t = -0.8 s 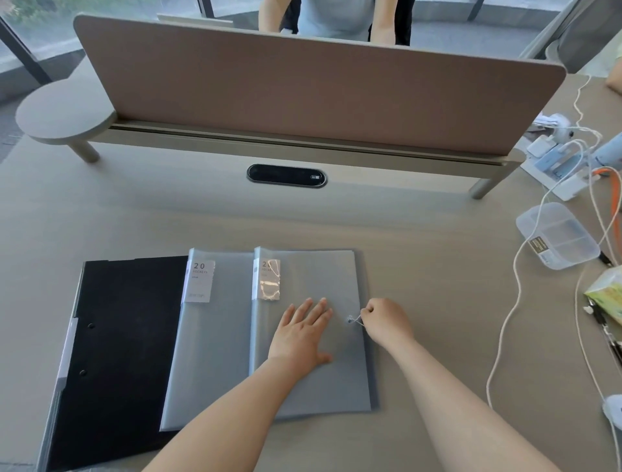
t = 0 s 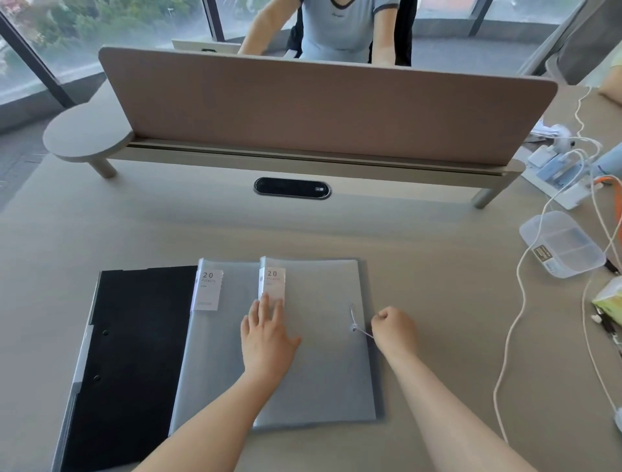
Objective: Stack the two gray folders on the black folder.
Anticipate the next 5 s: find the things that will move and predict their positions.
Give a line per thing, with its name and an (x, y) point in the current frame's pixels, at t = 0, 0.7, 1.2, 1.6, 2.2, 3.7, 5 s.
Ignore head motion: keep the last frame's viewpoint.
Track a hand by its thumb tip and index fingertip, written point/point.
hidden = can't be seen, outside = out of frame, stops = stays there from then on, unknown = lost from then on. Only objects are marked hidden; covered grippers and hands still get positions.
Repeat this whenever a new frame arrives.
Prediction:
gray translucent folder with string clasp: (315, 343) (293, 339) (250, 345) (247, 345) (244, 349) (151, 362) (167, 327)
black folder: (131, 362) (131, 362) (131, 362) (131, 362) (131, 362) (131, 362) (159, 419)
left hand: (299, 334)/(279, 298) (247, 309)/(251, 297) (204, 315)/(195, 304) (202, 319)/(190, 315) (195, 318)/(195, 317) (93, 333)/(100, 344) (122, 297)/(134, 310)
right hand: (383, 323)/(380, 331) (343, 325)/(339, 323) (306, 335)/(307, 337) (312, 337)/(309, 341) (299, 329)/(301, 335) (218, 336)/(217, 336) (234, 302)/(228, 306)

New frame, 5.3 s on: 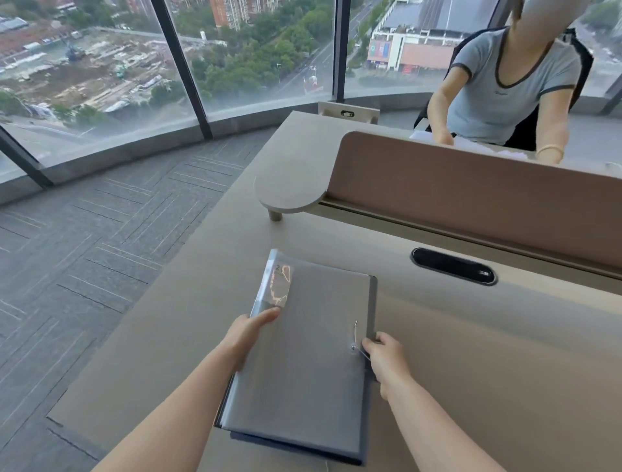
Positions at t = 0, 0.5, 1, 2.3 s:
gray translucent folder with string clasp: (304, 354) (258, 309) (243, 302) (242, 301)
black folder: (294, 447) (235, 382) (217, 367) (212, 366)
left hand: (281, 314)/(279, 326) (240, 274)/(240, 286) (226, 270)/(227, 281) (228, 265)/(204, 255)
right hand: (366, 344)/(362, 346) (313, 308)/(310, 311) (294, 301)/(294, 306) (290, 298)/(306, 298)

